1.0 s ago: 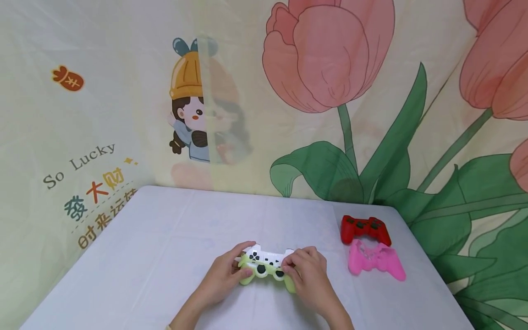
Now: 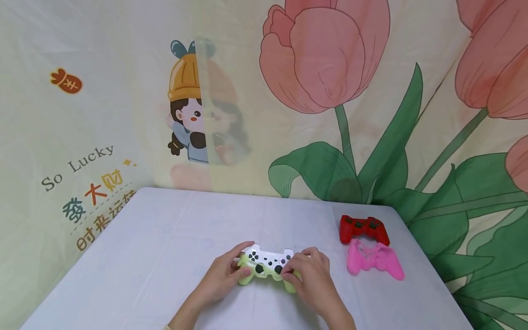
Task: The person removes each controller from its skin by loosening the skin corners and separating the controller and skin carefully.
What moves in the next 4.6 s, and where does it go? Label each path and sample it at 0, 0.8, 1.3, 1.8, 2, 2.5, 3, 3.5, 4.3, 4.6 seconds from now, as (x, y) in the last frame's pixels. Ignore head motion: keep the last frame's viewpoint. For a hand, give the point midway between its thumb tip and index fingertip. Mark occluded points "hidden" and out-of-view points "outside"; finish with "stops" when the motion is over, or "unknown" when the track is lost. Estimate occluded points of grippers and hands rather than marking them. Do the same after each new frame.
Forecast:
right hand: (280, 280) (271, 268) (264, 265) (262, 267) (261, 268) (261, 269) (261, 272) (262, 279) (262, 279) (264, 274)

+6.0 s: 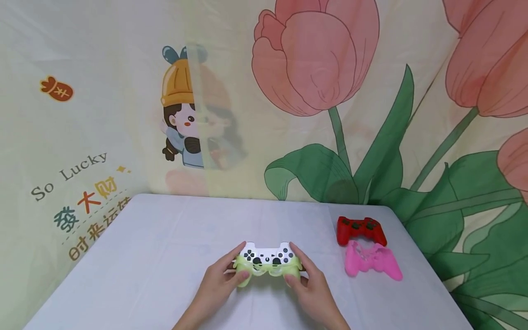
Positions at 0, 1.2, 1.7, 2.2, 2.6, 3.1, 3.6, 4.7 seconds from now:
left hand: (245, 259) (246, 262) (245, 264) (244, 267) (241, 274) (239, 277) (243, 275) (244, 280)
right hand: (285, 261) (285, 261) (287, 261) (284, 269) (284, 276) (285, 280) (286, 275) (284, 284)

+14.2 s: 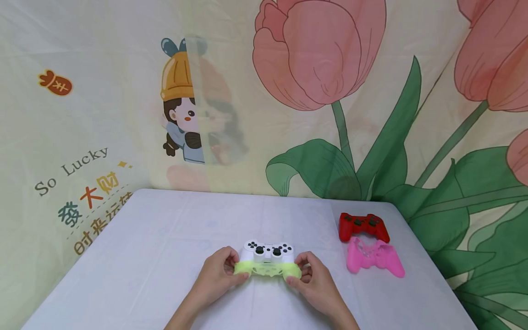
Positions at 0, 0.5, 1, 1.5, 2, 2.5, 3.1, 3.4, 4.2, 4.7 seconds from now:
light green silicone controller skin: (267, 270) (268, 270) (271, 273) (270, 279) (269, 282) (268, 265) (267, 260) stops
left hand: (241, 272) (242, 273) (246, 276) (249, 278) (251, 277) (242, 270) (241, 264) (241, 260) (239, 257) (240, 254)
right hand: (289, 272) (288, 276) (293, 271) (294, 275) (288, 277) (292, 269) (291, 266) (290, 266) (287, 266) (288, 260)

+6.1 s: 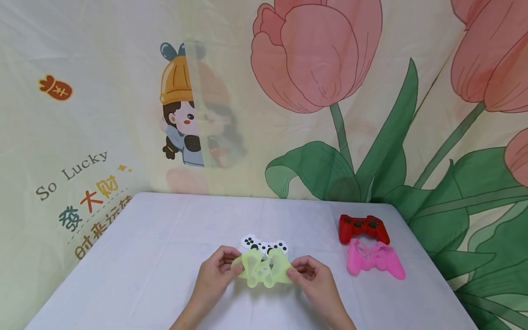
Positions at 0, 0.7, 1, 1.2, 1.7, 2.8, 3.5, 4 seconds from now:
light green silicone controller skin: (264, 269) (265, 264) (265, 264) (265, 262) (265, 263) (261, 266) (253, 265) (219, 262)
left hand: (241, 262) (240, 257) (239, 256) (238, 254) (241, 256) (238, 254) (229, 254) (197, 251)
right hand: (286, 268) (289, 262) (289, 262) (289, 261) (287, 262) (284, 267) (278, 267) (243, 267)

